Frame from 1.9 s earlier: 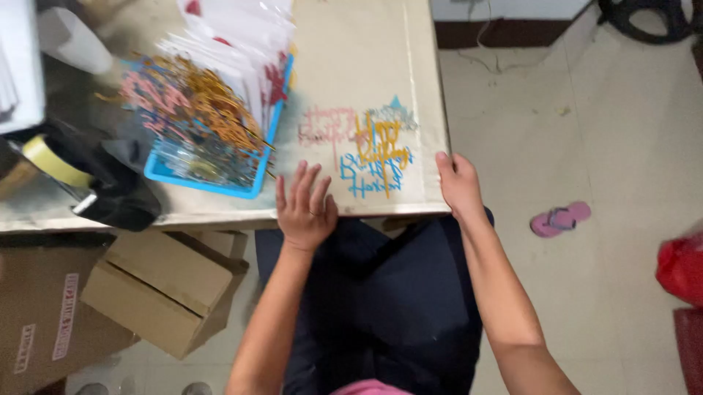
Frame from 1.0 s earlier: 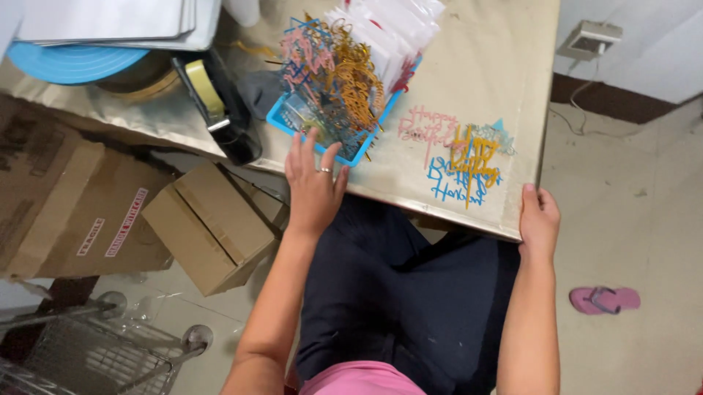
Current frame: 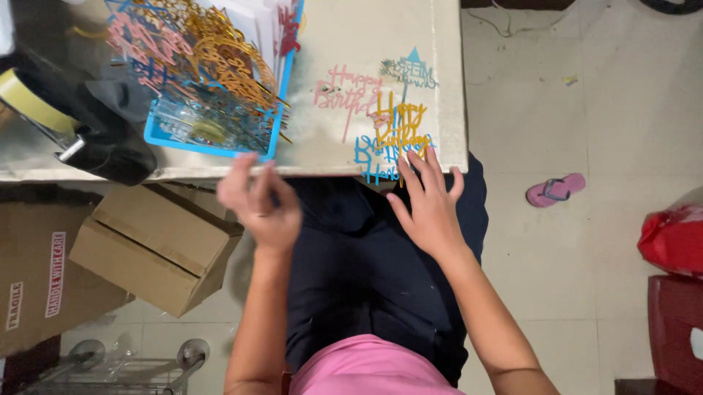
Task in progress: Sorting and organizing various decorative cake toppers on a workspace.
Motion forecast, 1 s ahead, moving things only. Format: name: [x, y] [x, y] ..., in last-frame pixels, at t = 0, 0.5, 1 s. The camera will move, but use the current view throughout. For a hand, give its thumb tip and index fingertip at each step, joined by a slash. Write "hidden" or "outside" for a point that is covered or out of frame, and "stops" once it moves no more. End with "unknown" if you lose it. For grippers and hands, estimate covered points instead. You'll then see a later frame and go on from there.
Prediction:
left hand: [272, 174]/[269, 160] [385, 195]/[393, 170] [381, 186]/[391, 171]
right hand: [390, 199]/[402, 162] [401, 186]/[409, 152] [402, 132]/[422, 109]

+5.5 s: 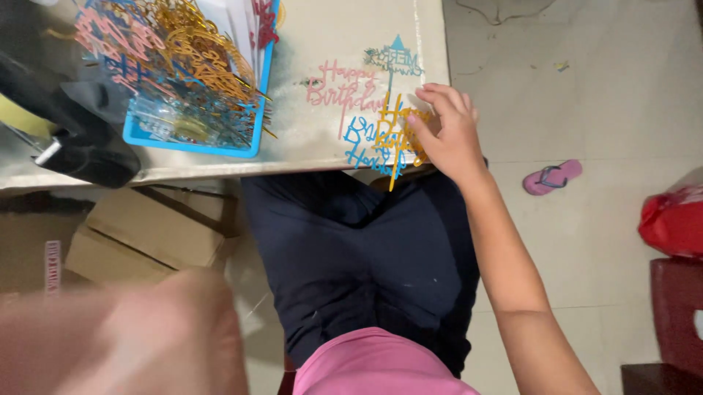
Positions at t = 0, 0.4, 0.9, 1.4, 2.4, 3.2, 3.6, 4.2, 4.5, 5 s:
gold script Happy Birthday topper: [402, 127] [442, 121] [482, 109] [486, 101] [489, 124] [428, 158] [402, 144] [472, 132] [429, 133] [436, 150]
pink Happy Birthday topper with blue back: [373, 145] [395, 139] [403, 146] [417, 152] [381, 137] [373, 137] [373, 129] [369, 114] [381, 122] [406, 147]
left hand: [140, 319]/[33, 321] [390, 197]/[401, 168] [385, 182]/[397, 170] [398, 174]/[409, 159] [364, 123]/[366, 102] [356, 110]/[361, 100] [347, 98]/[359, 89] [333, 78]/[345, 68] [354, 89]/[366, 79] [373, 129]/[373, 109]
right hand: [412, 120]/[419, 96] [444, 117]/[465, 97] [507, 113]/[508, 108] [499, 123]/[505, 115] [512, 126]/[520, 117] [432, 147]/[441, 124] [409, 133]/[412, 116] [486, 101]/[478, 94] [446, 109]/[447, 107] [451, 124]/[454, 119]

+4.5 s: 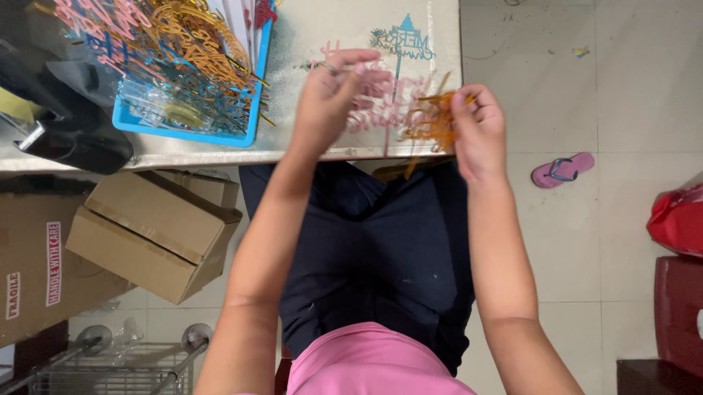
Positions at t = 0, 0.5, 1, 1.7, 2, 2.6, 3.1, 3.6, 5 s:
gold script Happy Birthday topper: [437, 121] [443, 140] [438, 66] outside outside outside outside [379, 10] [394, 78]
pink Happy Birthday topper: [349, 59] [349, 59] [351, 31] outside outside outside stops
pink Happy Birthday topper with blue back: [390, 105] [415, 134] [401, 61] outside outside outside stops
gold Merry Christmas topper: [402, 43] [402, 43] [402, 43] [402, 43] [402, 43] [402, 43] [437, 50] [445, 79] [446, 120]
left hand: [362, 67]/[376, 57] [380, 112]/[382, 90] [380, 98]/[374, 64] [347, 14]/outside [345, 23]/outside [386, 38]/[384, 22] [378, 31]/[362, 11] [375, 64]/[363, 61] [437, 139]/[444, 132]
right hand: [458, 97]/[459, 95] [461, 113]/[465, 109] [466, 38]/[472, 38] outside outside outside [416, 126]/[421, 98] [417, 162]/[439, 130] [469, 154]/[474, 135]

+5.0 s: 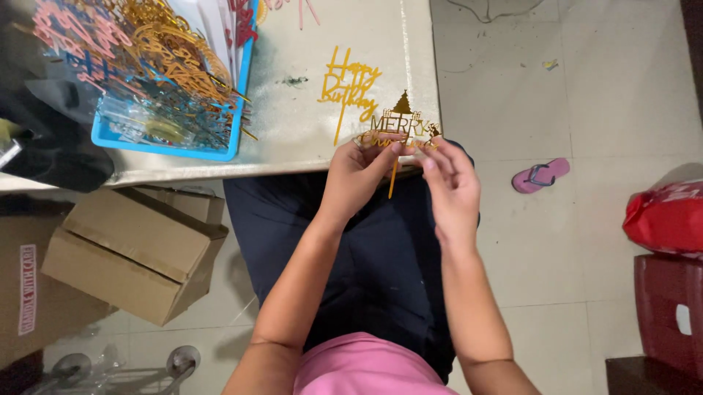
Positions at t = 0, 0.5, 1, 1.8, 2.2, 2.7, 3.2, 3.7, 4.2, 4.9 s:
gold script Happy Birthday topper: [349, 86] [361, 86] [345, 88] [325, 95] stops
gold Merry Christmas topper: [400, 127] [420, 77] [400, 16] [388, 19] stops
gold Merry Christmas topper: hidden hidden hidden hidden [133, 80] [325, 106] [376, 101] [415, 75] [416, 36] [390, 18]
left hand: [395, 147]/[403, 139] [374, 127]/[368, 88] [345, 151]/[352, 122] [160, 93]/[132, 76] [116, 62]/[86, 29] [306, 78]/[313, 69] [312, 102]/[319, 81] [295, 115]/[302, 104] [293, 116]/[299, 106] [301, 120]/[305, 110]
right hand: [429, 161]/[434, 142] [439, 91]/[443, 93] [430, 21]/[446, 3] [463, 77]/[458, 75] [444, 89]/[443, 82] [359, 149]/[333, 149] [373, 165]/[361, 160] [407, 118]/[411, 103] [414, 99]/[422, 76] [395, 60]/[400, 58]

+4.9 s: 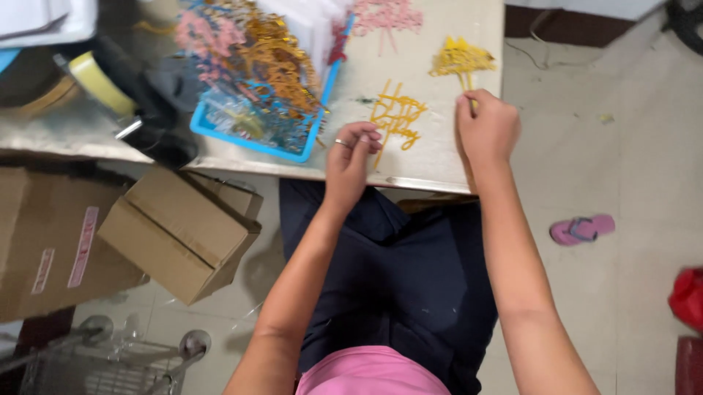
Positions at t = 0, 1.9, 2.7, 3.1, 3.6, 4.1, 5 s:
left hand: [368, 137]/[373, 129] outside [447, 145]/[448, 126] [417, 175]/[420, 147] [303, 167]/[301, 145] [261, 176]/[262, 161] [388, 212]/[387, 177]
right hand: [462, 97]/[467, 95] [485, 92]/[485, 91] [492, 164]/[498, 153] [489, 162]/[505, 151] [502, 163]/[510, 154] [509, 184]/[516, 177] [456, 205]/[451, 205]

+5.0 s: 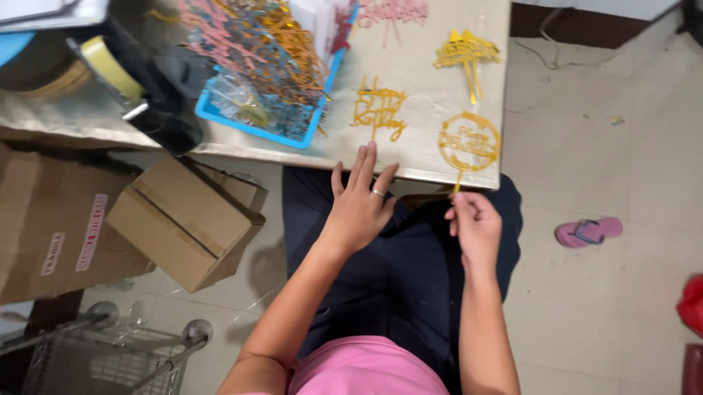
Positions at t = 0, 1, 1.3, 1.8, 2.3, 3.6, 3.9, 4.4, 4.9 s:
tangled bunch of pink toppers: [222, 38] [237, 28] [247, 45] outside hidden [329, 146] [381, 182] [384, 171] [438, 141]
left hand: [390, 199]/[390, 164] [193, 8]/[185, 0] [207, 13]/outside outside unknown
right hand: [460, 197]/[455, 197] [482, 223]/[478, 215] [480, 224]/[474, 216] [479, 223]/[471, 218] [460, 182]/[477, 159] [477, 173]/[475, 167] [469, 73]/[479, 53] [452, 108]/[461, 78] [463, 153]/[465, 147]

